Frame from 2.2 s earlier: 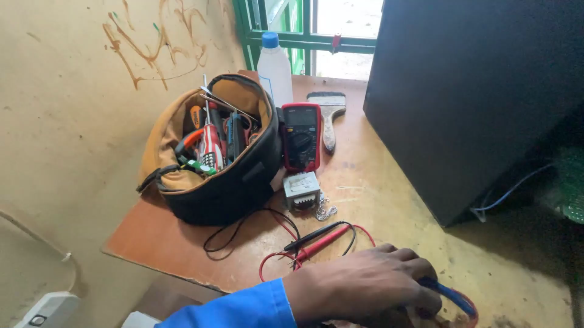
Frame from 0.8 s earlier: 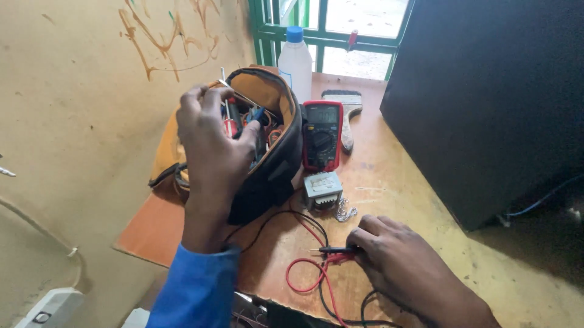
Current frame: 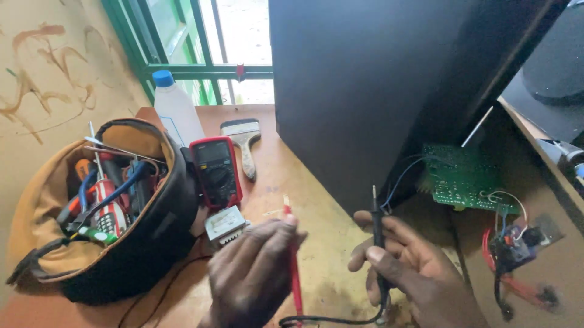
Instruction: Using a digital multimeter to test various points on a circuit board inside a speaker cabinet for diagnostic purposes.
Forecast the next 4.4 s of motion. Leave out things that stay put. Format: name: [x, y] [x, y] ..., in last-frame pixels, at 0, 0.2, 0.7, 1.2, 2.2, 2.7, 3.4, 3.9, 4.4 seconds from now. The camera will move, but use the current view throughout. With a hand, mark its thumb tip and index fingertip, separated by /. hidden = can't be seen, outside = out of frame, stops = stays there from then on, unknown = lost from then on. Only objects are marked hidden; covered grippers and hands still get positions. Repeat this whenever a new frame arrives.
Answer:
red test probe with lead: [293, 255] [191, 189] [164, 147] [281, 191] outside [197, 128] [223, 146] stops
black test probe with lead: [378, 239] [440, 233] [481, 258] [335, 257] [379, 193] [251, 183] [282, 169] [262, 166] [270, 175]
red digital multimeter: [216, 173] [216, 173] [216, 173] [216, 173] [216, 173] [222, 167] [256, 164] stops
left hand: [300, 229]/[293, 221] [179, 168]/[178, 173] [149, 147]/[148, 161] [248, 161]/[235, 215] outside/[3, 248] [212, 121]/[216, 119] [236, 137]/[244, 125] [237, 142]/[242, 130] [237, 142]/[242, 129]
right hand: [373, 248]/[360, 219] [433, 245]/[408, 216] [518, 228]/[466, 216] [324, 262]/[334, 242] [365, 187]/[361, 167] [230, 184]/[230, 174] [270, 182]/[278, 172] [252, 176]/[267, 183] [277, 179]/[259, 170]

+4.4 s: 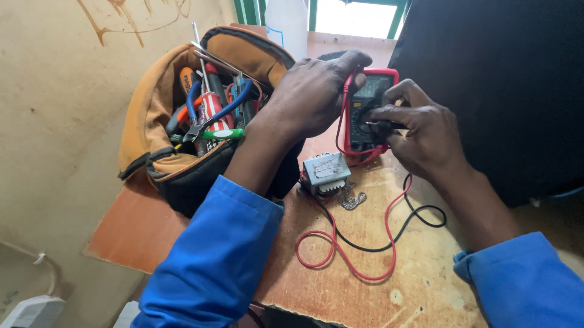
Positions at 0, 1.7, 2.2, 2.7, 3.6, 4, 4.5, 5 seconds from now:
red test probe with lead: [349, 81] outside outside outside outside outside outside outside
black test probe with lead: [389, 126] hidden outside outside outside outside outside outside
red digital multimeter: [369, 111] [379, 118] stops
left hand: [364, 76]/[367, 62] outside outside outside outside outside outside outside

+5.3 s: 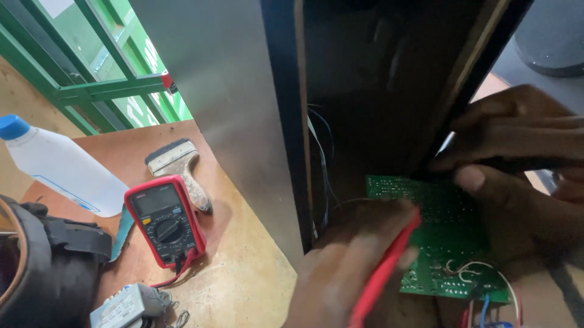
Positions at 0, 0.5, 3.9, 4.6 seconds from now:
red test probe with lead: [389, 264] [388, 236] [416, 210] [416, 215]
green circuit board: [433, 237] [443, 248] [449, 229] [447, 234]
left hand: [410, 268]/[408, 209] [401, 231]/[401, 200] [419, 250]/[412, 235] [418, 236]/[414, 216]
right hand: [462, 178]/[436, 169] [457, 165]/[434, 171] unknown

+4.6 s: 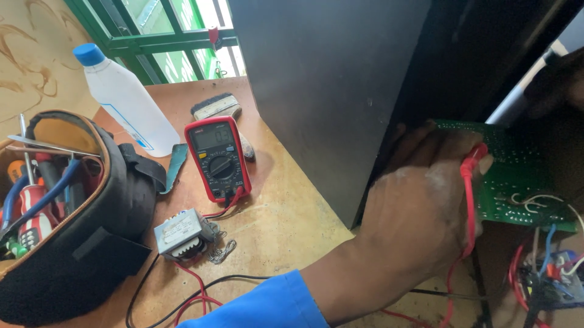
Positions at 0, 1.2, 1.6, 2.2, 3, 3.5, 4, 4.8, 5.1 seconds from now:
red test probe with lead: [474, 159] [463, 162] [460, 166] [412, 132] [442, 157] [453, 196] [401, 225] [398, 245] [401, 243]
green circuit board: [506, 175] [500, 178] [498, 179] [496, 182] [550, 214] outside [533, 230] [544, 276] [541, 282]
wooden speaker back panel: [557, 178] [557, 178] [557, 178] [557, 178] outside [583, 169] [564, 163] outside outside
left hand: [475, 178]/[470, 162] [474, 191]/[458, 188] [475, 176]/[479, 175] [439, 134]/[440, 125] [473, 157]/[462, 135] [518, 198]/[514, 173] [438, 222]/[434, 187] [423, 246]/[429, 206] [426, 245]/[432, 204]

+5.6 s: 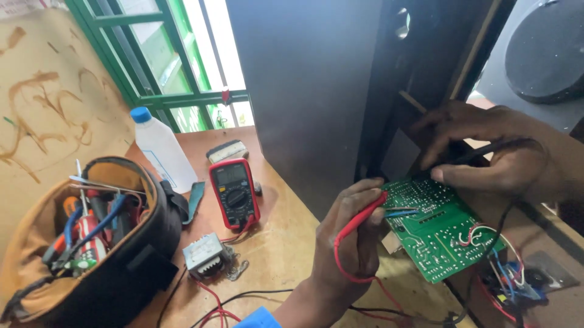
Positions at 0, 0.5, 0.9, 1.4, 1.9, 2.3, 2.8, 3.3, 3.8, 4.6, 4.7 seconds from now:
red test probe with lead: [362, 216] [356, 217] [365, 218] [361, 215] [360, 215] [360, 215] [359, 215] [370, 215] [381, 215] stops
black test probe with lead: [465, 159] [459, 146] [462, 149] [458, 152] [457, 151] [456, 150] [469, 141] [476, 144] [474, 143] stops
left hand: [375, 214]/[378, 194] [372, 212]/[374, 194] [380, 211]/[383, 194] [376, 209]/[380, 193] [375, 210]/[378, 193] [376, 209]/[379, 193] [375, 209]/[379, 193] [388, 209]/[392, 191] [399, 210]/[403, 192] stops
right hand: [436, 178]/[427, 176] [434, 168]/[429, 166] [434, 176]/[430, 172] [438, 178]/[419, 171] [436, 179]/[417, 169] [439, 177]/[419, 169] [446, 165]/[437, 163] [444, 172]/[436, 171] [441, 173]/[431, 174] stops

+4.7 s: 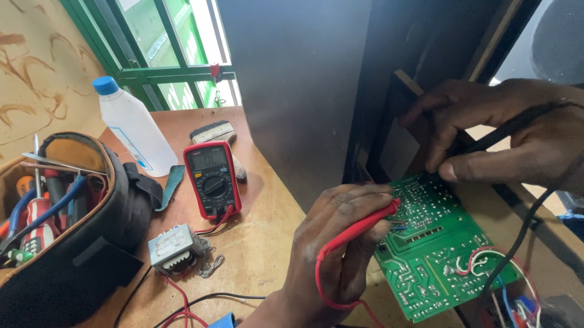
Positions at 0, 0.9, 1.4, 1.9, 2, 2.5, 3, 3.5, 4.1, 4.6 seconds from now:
red test probe with lead: [360, 227] [363, 229] [365, 231] [362, 232] [362, 232] [363, 231] [363, 234] [359, 216] [361, 211] [363, 216]
left hand: [381, 224]/[391, 201] [381, 226]/[393, 205] [386, 229]/[392, 208] [383, 229]/[390, 207] [385, 229]/[392, 207] [383, 225]/[393, 206] [386, 226]/[395, 208] [382, 218]/[388, 197] [380, 207]/[383, 188] [383, 211]/[387, 190]
right hand: [440, 177]/[428, 175] [453, 180]/[439, 178] [453, 179]/[438, 178] [446, 179]/[439, 182] [445, 179]/[439, 182] [443, 171]/[431, 173] [440, 166]/[427, 175] [434, 171]/[432, 177] [437, 165]/[430, 174] [434, 168]/[428, 173]

